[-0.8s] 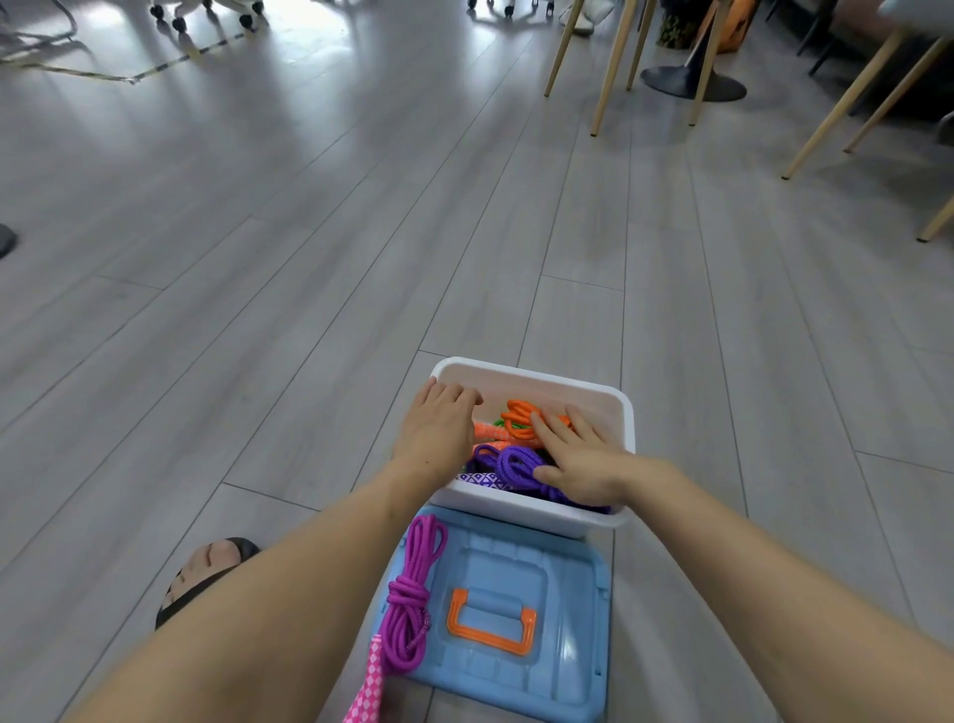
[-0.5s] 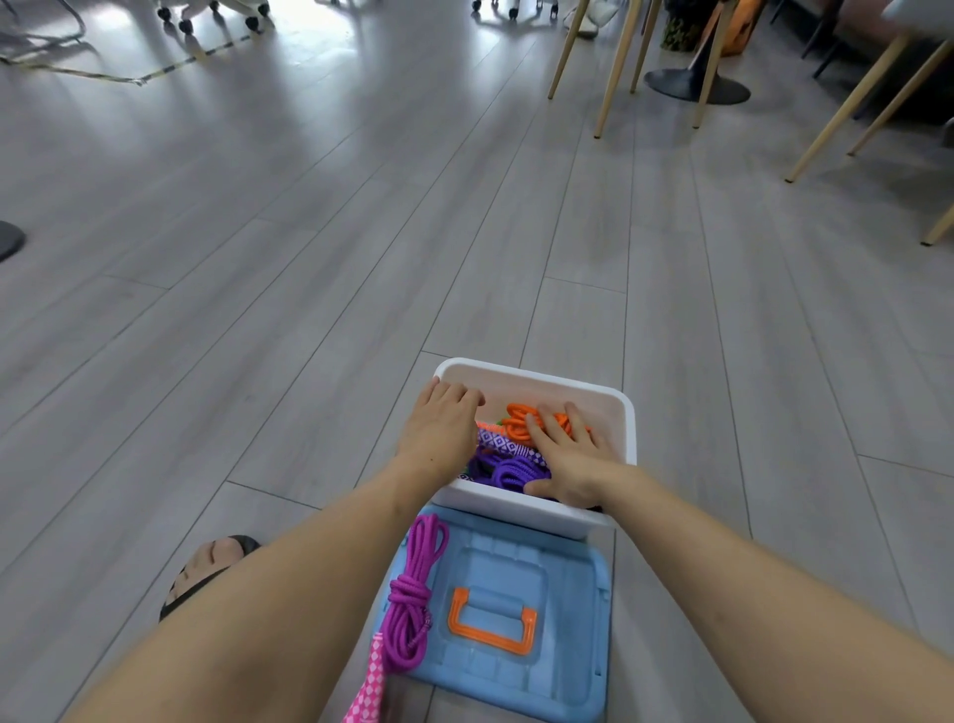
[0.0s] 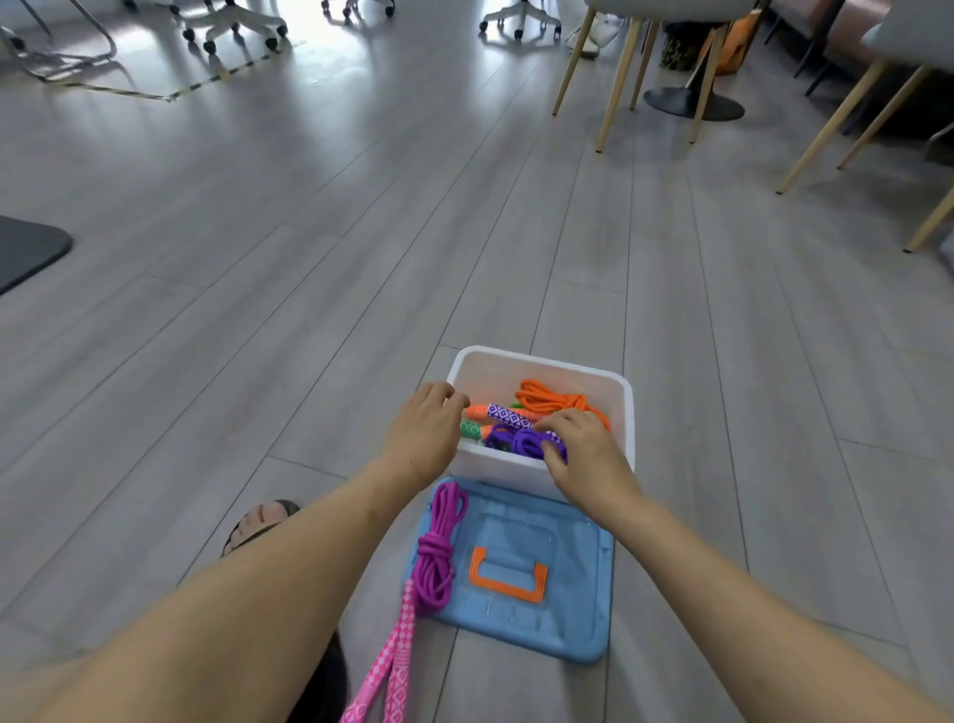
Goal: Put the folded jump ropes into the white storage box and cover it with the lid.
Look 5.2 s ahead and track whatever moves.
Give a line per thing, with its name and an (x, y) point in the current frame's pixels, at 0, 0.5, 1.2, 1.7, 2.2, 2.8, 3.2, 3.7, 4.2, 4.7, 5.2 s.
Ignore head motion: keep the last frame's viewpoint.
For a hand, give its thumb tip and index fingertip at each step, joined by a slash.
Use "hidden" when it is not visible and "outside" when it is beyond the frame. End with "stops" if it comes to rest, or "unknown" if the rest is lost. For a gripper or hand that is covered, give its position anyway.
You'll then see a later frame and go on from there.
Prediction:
magenta jump rope with pink handles: (431, 564) (430, 567) (463, 502) (608, 325) (618, 390) (539, 417) (535, 416) (561, 462) (561, 462) (561, 462) hidden
blue lid with orange handle: (513, 566) (513, 566) (513, 566) (513, 566) (513, 566) (513, 566) (513, 566) (514, 568) (517, 564) (542, 494) (536, 412)
purple jump rope with patterned handles: (525, 438) (565, 462) (565, 462) (565, 462) (565, 462) (565, 462) (565, 462) (565, 462) (565, 462) hidden hidden
left hand: (454, 417)/(463, 395) (413, 550)/(410, 556) (449, 488)/(452, 490) (517, 452)/(516, 438) (515, 419)/(541, 391) (506, 411)/(505, 385) (505, 411)/(501, 392) (445, 518)/(444, 502) (443, 556)/(425, 518) (446, 510)/(434, 458) (473, 423)/(449, 388)
right hand: (547, 445)/(537, 430) (438, 536)/(449, 552) (458, 477)/(461, 457) (593, 302)/(599, 286) (601, 382)/(609, 358) (551, 418)/(540, 415) (553, 428)/(538, 410) (602, 570)/(592, 545) (595, 603)/(596, 572) (632, 548)/(630, 524) (605, 450)/(609, 427)

